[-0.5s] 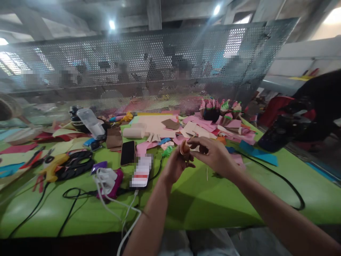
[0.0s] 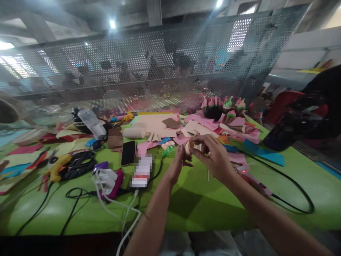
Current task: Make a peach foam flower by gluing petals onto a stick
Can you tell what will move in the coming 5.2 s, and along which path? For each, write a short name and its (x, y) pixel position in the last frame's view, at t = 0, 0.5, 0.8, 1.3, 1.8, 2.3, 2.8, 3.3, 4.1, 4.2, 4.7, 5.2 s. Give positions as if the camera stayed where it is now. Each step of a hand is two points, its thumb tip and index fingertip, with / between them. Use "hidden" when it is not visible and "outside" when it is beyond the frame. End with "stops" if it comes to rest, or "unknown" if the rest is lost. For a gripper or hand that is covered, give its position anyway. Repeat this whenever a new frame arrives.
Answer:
rolled peach foam piece: (189, 147) (191, 148) (191, 149) (192, 153) (198, 158) (198, 157) (197, 159) (195, 159) (200, 168) (201, 169) (190, 153) (194, 148)
left hand: (182, 145)/(190, 150) (188, 148)/(191, 151) (189, 149)/(193, 148) (186, 152)/(190, 149) (200, 162)/(191, 150) (191, 154)/(189, 150) (188, 155)/(190, 152) (187, 153)/(187, 151) (195, 163)/(195, 156) (195, 163)/(196, 156) (185, 150)/(184, 149) (189, 148)/(187, 151)
right hand: (193, 148)/(192, 145) (192, 149)/(194, 140) (192, 150)/(190, 147) (199, 153)/(191, 146) (205, 158)/(198, 157) (203, 156)/(195, 152) (201, 158)/(193, 156) (202, 155)/(195, 147) (196, 157)/(194, 158) (196, 158)/(194, 159) (203, 146)/(198, 148) (195, 154)/(196, 156)

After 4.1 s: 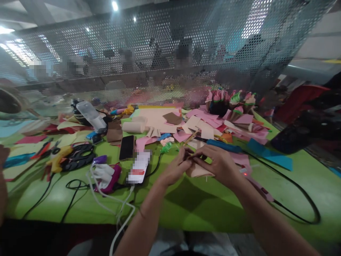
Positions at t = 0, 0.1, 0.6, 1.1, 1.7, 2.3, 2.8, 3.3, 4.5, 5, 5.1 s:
rolled peach foam piece: (197, 169) (198, 169) (188, 152) (193, 146) (193, 148) (192, 148) (192, 147) (192, 147) (183, 152) stops
left hand: (192, 162)/(193, 155) (193, 163)/(194, 155) (183, 148)/(183, 147) (187, 147)/(186, 149) (186, 148)/(187, 150) (186, 147)/(189, 151) (186, 147)/(189, 151) (186, 147)/(189, 151) (188, 152)/(185, 143) (182, 153)/(181, 141) (182, 153)/(181, 141)
right hand: (193, 157)/(192, 158) (193, 158)/(191, 158) (202, 146)/(197, 147) (193, 153)/(194, 155) (193, 154)/(191, 157) (192, 155)/(189, 157) (191, 154)/(190, 157) (192, 155)/(191, 157) (190, 158)/(184, 160) (192, 155)/(190, 154) (193, 155)/(190, 154)

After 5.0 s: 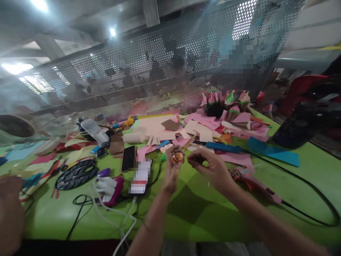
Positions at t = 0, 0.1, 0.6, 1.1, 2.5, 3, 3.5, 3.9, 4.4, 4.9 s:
rolled peach foam piece: (178, 157) (178, 157) (181, 158) (182, 160) (182, 163) (185, 165) (189, 168) (190, 170) (183, 161) (179, 157)
left hand: (179, 160)/(178, 148) (179, 160)/(178, 148) (184, 162)/(183, 152) (185, 165)/(183, 150) (185, 168)/(183, 153) (190, 170)/(188, 155) (195, 174)/(191, 155) (197, 175)/(193, 158) (186, 163)/(185, 157) unknown
right hand: (190, 161)/(188, 160) (190, 160)/(187, 160) (186, 164)/(180, 165) (188, 164)/(184, 164) (189, 160)/(191, 163) (191, 161)/(192, 166) (195, 163)/(195, 166) (200, 165)/(196, 167) (191, 160)/(192, 162) (189, 163)/(183, 164)

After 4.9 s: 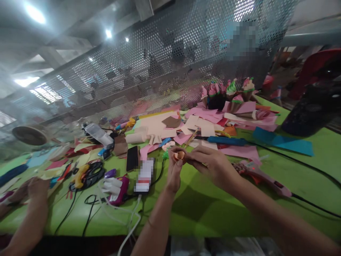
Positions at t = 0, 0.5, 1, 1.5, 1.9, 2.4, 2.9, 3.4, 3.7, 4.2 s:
rolled peach foam piece: (179, 155) (181, 156) (181, 155) (182, 159) (186, 162) (186, 162) (177, 156) stops
right hand: (189, 160)/(183, 161) (191, 160)/(186, 161) (193, 159)/(185, 159) (188, 157)/(191, 161) (192, 160)/(194, 163) (194, 159)/(193, 162) (190, 156)/(184, 157) stops

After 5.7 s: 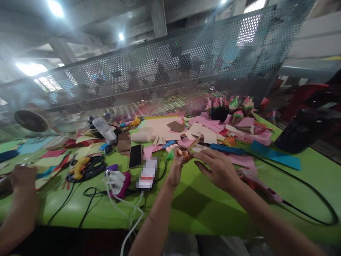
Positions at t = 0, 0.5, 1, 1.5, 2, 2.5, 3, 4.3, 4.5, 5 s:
pink hot glue gun: (257, 185) (257, 185) (257, 185) (257, 185) (257, 185) (257, 185) (257, 185) (257, 185) (257, 185) (250, 178)
left hand: (185, 154)/(185, 151) (184, 155)/(186, 152) (185, 156)/(187, 152) (192, 158)/(190, 153) (193, 162)/(193, 157) (190, 158)/(193, 156) (189, 158)/(192, 154) stops
right hand: (197, 161)/(190, 156) (239, 171)/(232, 170) (196, 157)/(190, 160) (197, 158)/(194, 161) (193, 158)/(191, 161) (234, 165)/(233, 161) (206, 161)/(203, 163) (197, 165)/(190, 160) (197, 164)/(190, 160) (247, 174)/(248, 171)

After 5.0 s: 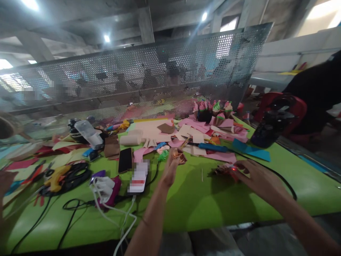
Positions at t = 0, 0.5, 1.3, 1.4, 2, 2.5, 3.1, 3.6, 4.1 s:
pink hot glue gun: (233, 172) (224, 168) (203, 158) (203, 158) (199, 160) (199, 162) stops

